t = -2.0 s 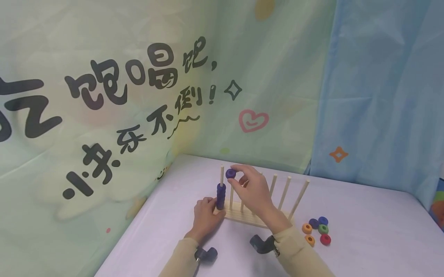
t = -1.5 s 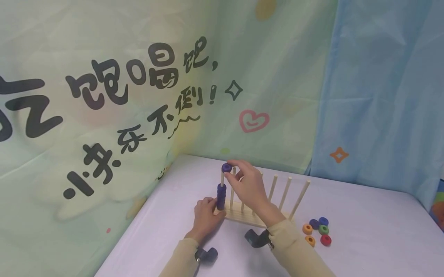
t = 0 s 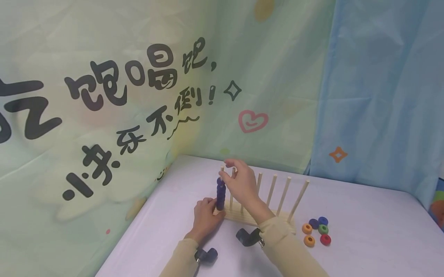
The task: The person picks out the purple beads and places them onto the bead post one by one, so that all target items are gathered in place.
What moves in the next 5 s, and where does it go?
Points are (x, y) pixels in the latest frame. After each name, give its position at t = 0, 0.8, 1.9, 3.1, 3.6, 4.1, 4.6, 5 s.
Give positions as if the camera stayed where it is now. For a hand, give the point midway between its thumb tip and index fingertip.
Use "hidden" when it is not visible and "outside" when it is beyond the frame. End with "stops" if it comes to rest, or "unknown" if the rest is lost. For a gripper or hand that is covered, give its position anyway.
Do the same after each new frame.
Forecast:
right hand: (227, 166) (232, 175) (255, 205) (289, 217) (305, 217) (321, 219) stops

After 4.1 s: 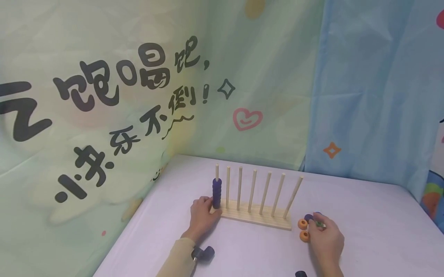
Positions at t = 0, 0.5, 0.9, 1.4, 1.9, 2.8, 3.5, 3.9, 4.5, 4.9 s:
purple bead: (309, 219) (309, 219) (309, 218) (308, 218) (308, 218) (307, 214) (283, 217) (272, 220) (258, 224) (250, 226)
right hand: (316, 214) (318, 216) (317, 215) (313, 215) (312, 216) (309, 211) (286, 214) (274, 217) (262, 221) (254, 223)

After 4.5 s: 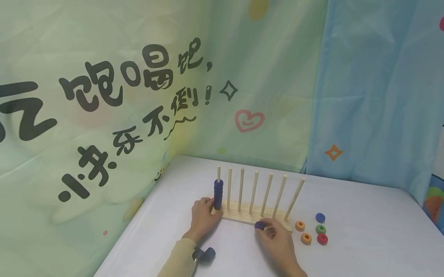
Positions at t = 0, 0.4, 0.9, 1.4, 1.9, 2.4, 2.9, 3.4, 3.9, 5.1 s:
purple bead: (259, 225) (252, 227) (247, 221) (239, 204) (235, 192) (233, 182) (226, 170) (223, 166) (219, 165) (218, 178)
right hand: (263, 223) (255, 225) (250, 218) (242, 201) (239, 190) (237, 181) (231, 170) (227, 165) (224, 164) (225, 177)

